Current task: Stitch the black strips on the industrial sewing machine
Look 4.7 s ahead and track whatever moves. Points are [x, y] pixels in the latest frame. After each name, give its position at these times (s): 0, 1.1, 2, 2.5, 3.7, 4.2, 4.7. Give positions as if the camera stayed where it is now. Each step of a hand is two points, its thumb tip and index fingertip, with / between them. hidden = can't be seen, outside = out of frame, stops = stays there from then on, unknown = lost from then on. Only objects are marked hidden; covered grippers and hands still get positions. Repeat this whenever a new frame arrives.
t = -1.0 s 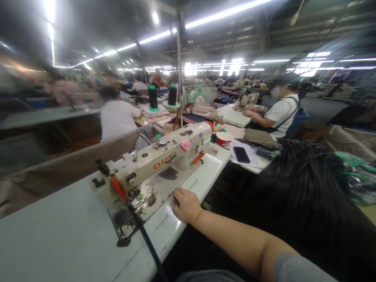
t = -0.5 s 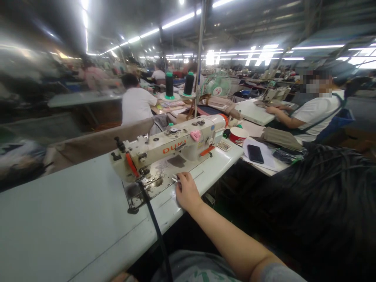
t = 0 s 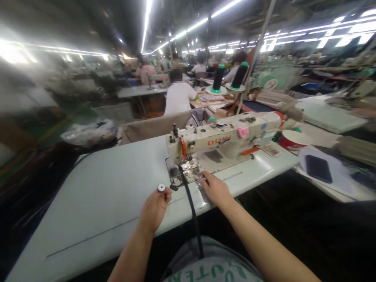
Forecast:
pink thread snips: [201, 177] [187, 167] [206, 172] [216, 176] stops
metal bobbin case: hidden [155, 188] [158, 189] hidden [174, 187] stops
empty metal bobbin: hidden [155, 186] [158, 187] hidden [174, 187] stops
bobbin wound with black thread: [220, 124] [220, 124] [220, 124] [220, 124] [220, 124] [223, 119] [224, 100]
right hand: [200, 178]/[200, 174] [188, 170]/[192, 171] [206, 172]/[208, 171] [190, 187]/[183, 193] [224, 147]/[219, 149] [219, 123]/[224, 125] [221, 104]/[223, 103]

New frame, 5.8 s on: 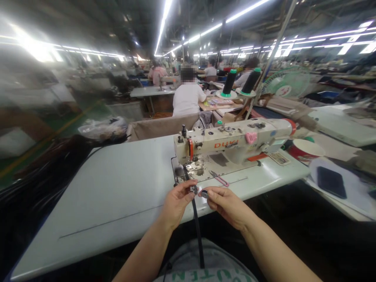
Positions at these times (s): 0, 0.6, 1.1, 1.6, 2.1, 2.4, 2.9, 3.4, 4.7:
metal bobbin case: [193, 188] [196, 193] [194, 191] [202, 204] [203, 208] [197, 211] [194, 206] [193, 204] hidden
empty metal bobbin: [193, 188] hidden hidden hidden hidden [213, 190] [241, 158] [231, 127] hidden
bobbin wound with black thread: [204, 193] [200, 192] [194, 191] [202, 204] [203, 208] [197, 211] [194, 205] [193, 203] hidden
left hand: [195, 193]/[195, 183] [199, 198]/[202, 184] [194, 189]/[195, 183] [205, 202]/[202, 199] [202, 210]/[206, 202] [194, 213]/[202, 207] [192, 204]/[199, 205] [191, 201]/[197, 200] [196, 206]/[197, 199]
right hand: [208, 190]/[204, 198] [204, 189]/[210, 202] [206, 191]/[210, 203] [201, 191]/[210, 203] [205, 195]/[210, 205] [211, 194]/[219, 202] [239, 158]/[237, 155] [231, 127]/[226, 124] [203, 198]/[200, 189]

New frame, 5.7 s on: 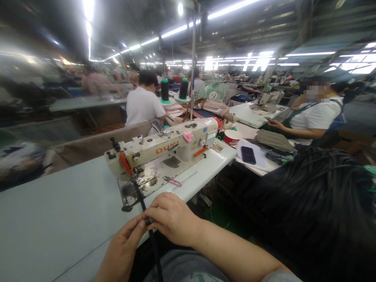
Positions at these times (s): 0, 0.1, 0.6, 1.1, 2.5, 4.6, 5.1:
metal bobbin case: [147, 222] [147, 223] [144, 238] [109, 281] hidden hidden hidden
bobbin wound with black thread: [147, 222] [147, 223] [144, 238] [108, 279] hidden hidden hidden
left hand: [146, 219]/[149, 213] [147, 220]/[150, 214] [139, 242]/[144, 232] [109, 280]/[116, 281] unknown
right hand: [145, 225]/[144, 216] [144, 227]/[143, 217] [139, 256]/[135, 231] [154, 255]/[154, 264] [155, 196]/[155, 196] [158, 197]/[156, 198] [154, 195]/[153, 198]

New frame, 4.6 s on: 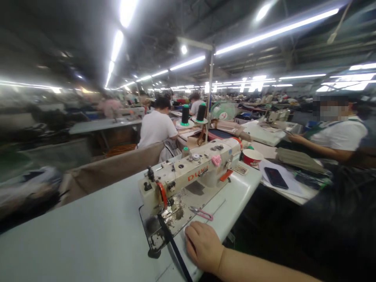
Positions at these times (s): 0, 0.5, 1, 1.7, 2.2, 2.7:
black strip: [175, 251] [175, 251] [171, 262] outside outside outside
right hand: [189, 237]/[187, 238] [182, 234]/[181, 237] [169, 255]/[165, 256] outside outside outside

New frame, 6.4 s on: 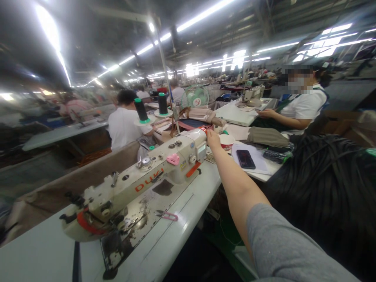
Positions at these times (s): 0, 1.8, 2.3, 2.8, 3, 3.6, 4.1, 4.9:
pink thread snips: [167, 215] [165, 214] [166, 213] [128, 244] [124, 240] [119, 242] outside outside
right hand: [206, 130]/[205, 132] [170, 220]/[171, 213] [172, 218]/[170, 214] [134, 245]/[133, 241] [129, 245]/[130, 238] [120, 240]/[124, 237] outside outside

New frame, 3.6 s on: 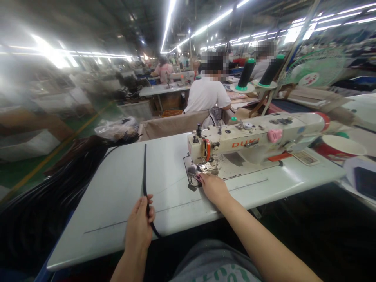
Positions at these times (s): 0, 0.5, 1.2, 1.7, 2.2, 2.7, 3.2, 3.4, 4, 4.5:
pink thread snips: [198, 177] [191, 202] [190, 206] [187, 200] [189, 199] [184, 202] [183, 206] stops
black strip: [146, 197] [147, 197] [172, 198] [176, 198] [166, 199] [174, 204] [175, 204] [174, 204] [175, 205] [177, 205]
left hand: [148, 196]/[150, 198] [151, 198]/[151, 190] [177, 207]/[179, 198] [179, 207]/[183, 198] [171, 207]/[167, 204] [174, 210]/[178, 208] [175, 211]/[178, 206] [175, 210]/[178, 206] [176, 212]/[179, 207] [177, 212]/[181, 210]
right hand: [201, 176]/[201, 176] [198, 199]/[194, 204] [191, 207]/[192, 209] [190, 203]/[190, 203] [188, 203]/[190, 202] [185, 205]/[187, 207] [185, 209]/[187, 211] [186, 208]/[188, 209] [187, 208]/[189, 210] [184, 208]/[186, 217]

